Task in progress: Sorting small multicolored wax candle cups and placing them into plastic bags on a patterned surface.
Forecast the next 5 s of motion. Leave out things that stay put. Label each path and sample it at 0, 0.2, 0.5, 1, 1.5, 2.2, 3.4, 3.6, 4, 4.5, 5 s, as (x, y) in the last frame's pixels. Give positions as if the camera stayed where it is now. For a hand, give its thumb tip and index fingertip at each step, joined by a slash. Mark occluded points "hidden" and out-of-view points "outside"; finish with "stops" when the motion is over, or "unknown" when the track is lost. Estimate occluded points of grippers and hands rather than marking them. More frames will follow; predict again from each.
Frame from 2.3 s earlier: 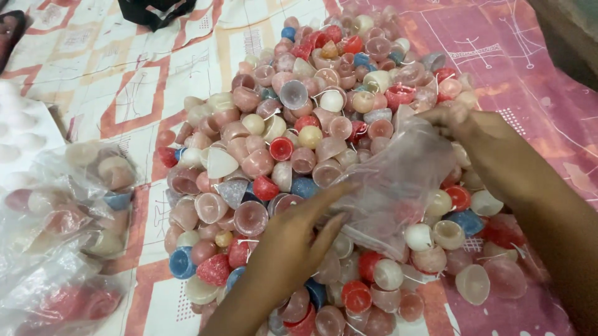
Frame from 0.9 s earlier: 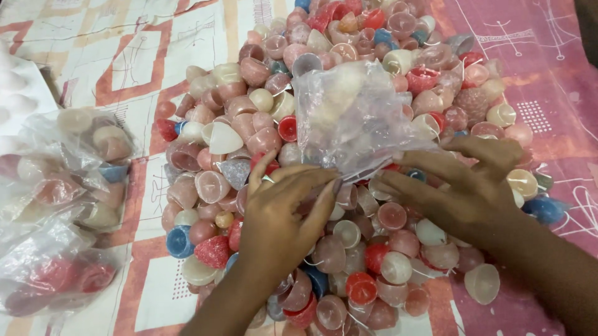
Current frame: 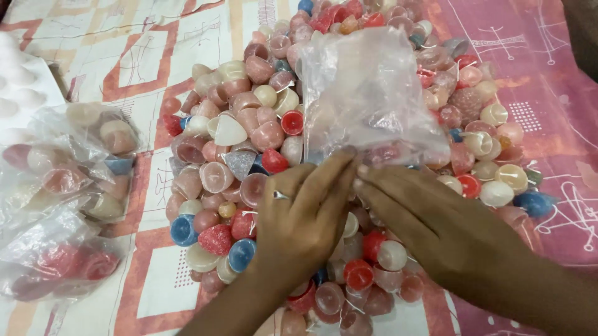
clear plastic zip bag: (364, 98) (343, 76) (338, 82) (377, 102) (336, 91) (332, 93) (351, 90) (352, 91) (349, 89) (331, 96) (334, 96)
red wax candle cup: (359, 274) (359, 274) (359, 274) (359, 274) (357, 265) hidden (362, 239) stops
dusky pink wax candle cup: (329, 299) (329, 299) (329, 299) (329, 299) (329, 299) (329, 299) (336, 312) (336, 314) hidden hidden hidden
left hand: (339, 187)/(347, 154) (342, 181)/(355, 146) (369, 200)/(395, 160) (312, 133)/(345, 89) (279, 103)/(296, 79) (271, 105)/(286, 80) (284, 114)/(311, 53) (280, 111)/(312, 52) (276, 109)/(312, 53) (278, 105)/(292, 82) (271, 109)/(294, 83)
right hand: (383, 223)/(364, 185) (369, 187)/(359, 159) (359, 168)/(349, 130) (407, 174)/(384, 157) (359, 331)/(338, 326) (356, 229)/(349, 204) (359, 335)/(337, 335) outside (386, 271)/(364, 268) (368, 322)/(338, 300) (370, 331)/(352, 324)

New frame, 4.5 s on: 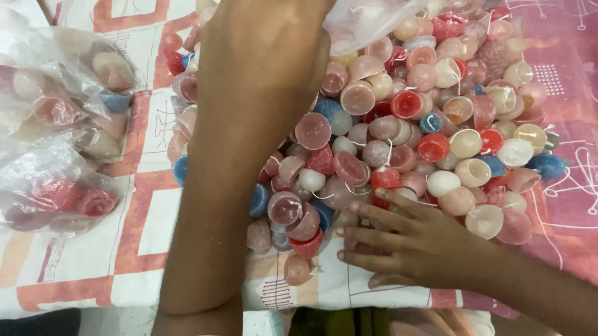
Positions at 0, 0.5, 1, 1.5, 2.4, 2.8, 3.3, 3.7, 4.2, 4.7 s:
clear plastic zip bag: (369, 21) (374, 18) (368, 4) outside outside outside (327, 4) outside (341, 7) (341, 4)
pale pink wax candle cup: hidden hidden hidden hidden hidden (393, 39) outside hidden hidden hidden
left hand: (307, 29)/outside (300, 31)/outside (289, 21)/outside outside outside (274, 24)/outside (302, 41)/outside (267, 15)/outside (281, 49)/outside (279, 48)/outside
right hand: (373, 275)/(345, 251) (374, 283)/(357, 275) (404, 238)/(386, 217) (409, 175)/(391, 148) (311, 97)/(301, 68) (404, 60)/(406, 35) (347, 37)/outside outside (369, 62)/(361, 47) (394, 62)/(388, 52)

